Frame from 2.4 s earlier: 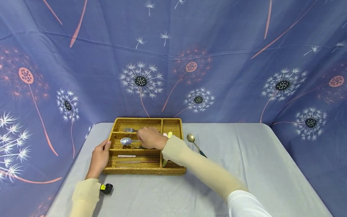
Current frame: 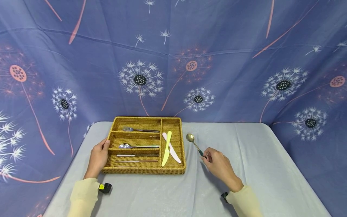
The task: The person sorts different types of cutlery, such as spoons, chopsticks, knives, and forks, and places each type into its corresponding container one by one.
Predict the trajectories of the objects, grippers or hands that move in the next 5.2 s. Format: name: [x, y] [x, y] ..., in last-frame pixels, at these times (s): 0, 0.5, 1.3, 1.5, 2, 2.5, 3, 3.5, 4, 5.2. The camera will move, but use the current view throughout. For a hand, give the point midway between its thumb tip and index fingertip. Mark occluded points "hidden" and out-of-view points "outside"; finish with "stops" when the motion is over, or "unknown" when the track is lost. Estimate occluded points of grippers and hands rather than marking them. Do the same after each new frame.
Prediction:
gold spoon with dark green handle: [198, 148] [198, 148] [198, 149] [199, 150] [205, 155] [211, 157] [200, 149] [167, 141] [141, 139] [139, 145]
right hand: [207, 159] [210, 152] [205, 156] [206, 156] [214, 163] [219, 164] [208, 155] [177, 146] [153, 140] unknown

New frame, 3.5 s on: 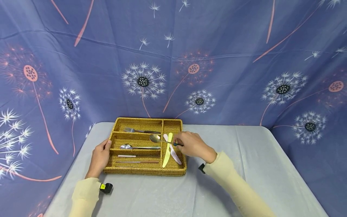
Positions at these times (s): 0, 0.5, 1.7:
gold spoon with dark green handle: [169, 142] [143, 139] [140, 146]
right hand: [178, 147] [154, 141] unknown

